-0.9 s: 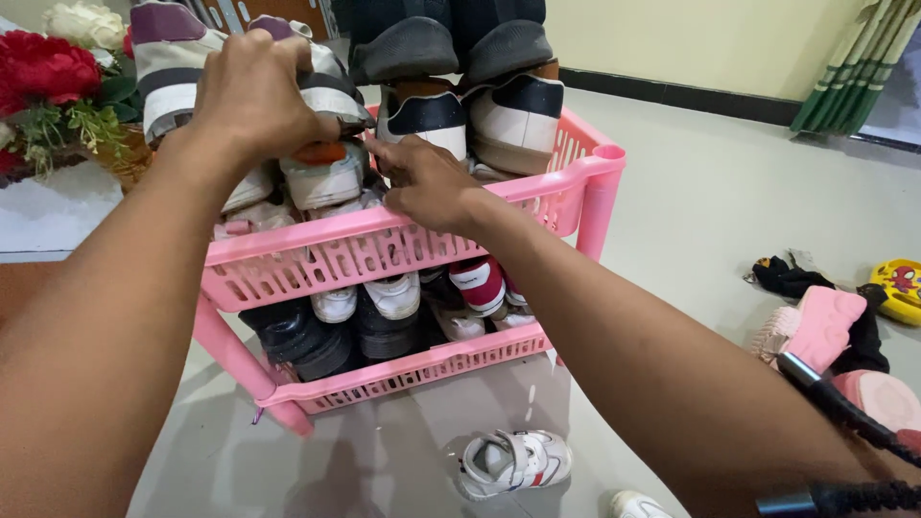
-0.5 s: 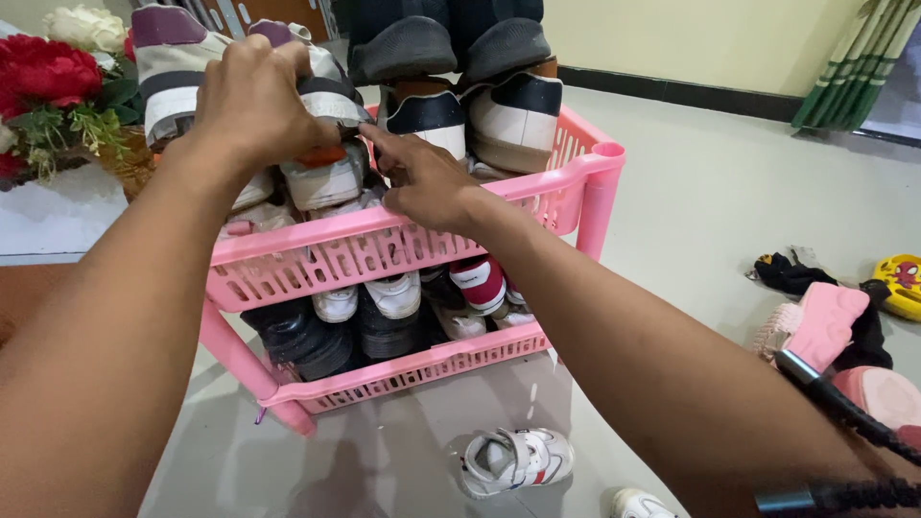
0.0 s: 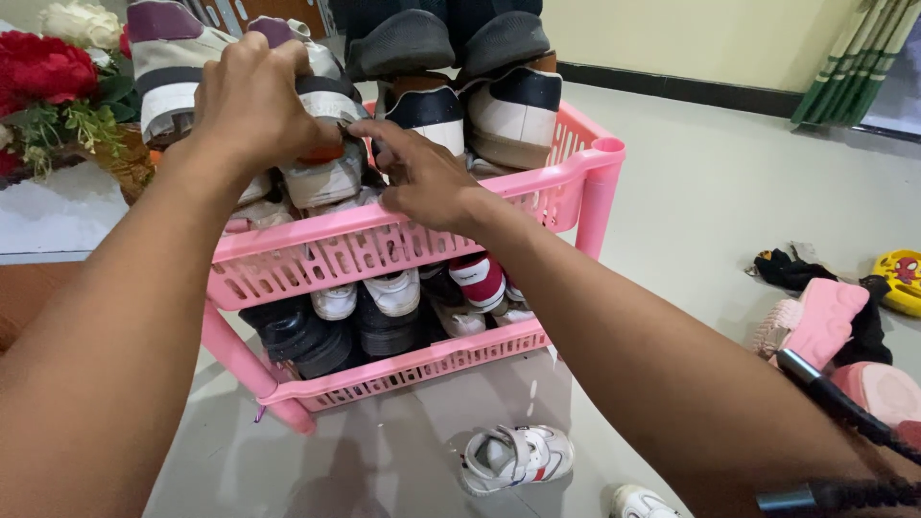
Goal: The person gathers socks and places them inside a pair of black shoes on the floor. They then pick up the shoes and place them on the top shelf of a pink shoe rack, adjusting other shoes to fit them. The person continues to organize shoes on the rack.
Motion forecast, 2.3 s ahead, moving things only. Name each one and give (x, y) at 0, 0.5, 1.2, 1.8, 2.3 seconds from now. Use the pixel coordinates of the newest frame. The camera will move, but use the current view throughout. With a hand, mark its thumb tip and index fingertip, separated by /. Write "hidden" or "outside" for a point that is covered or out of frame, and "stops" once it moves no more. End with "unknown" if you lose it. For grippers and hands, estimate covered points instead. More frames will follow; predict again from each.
left hand: (338, 136)/(303, 85) (346, 147)/(306, 82) (355, 138)/(319, 84) (334, 158)/(317, 80) (337, 135)/(298, 98)

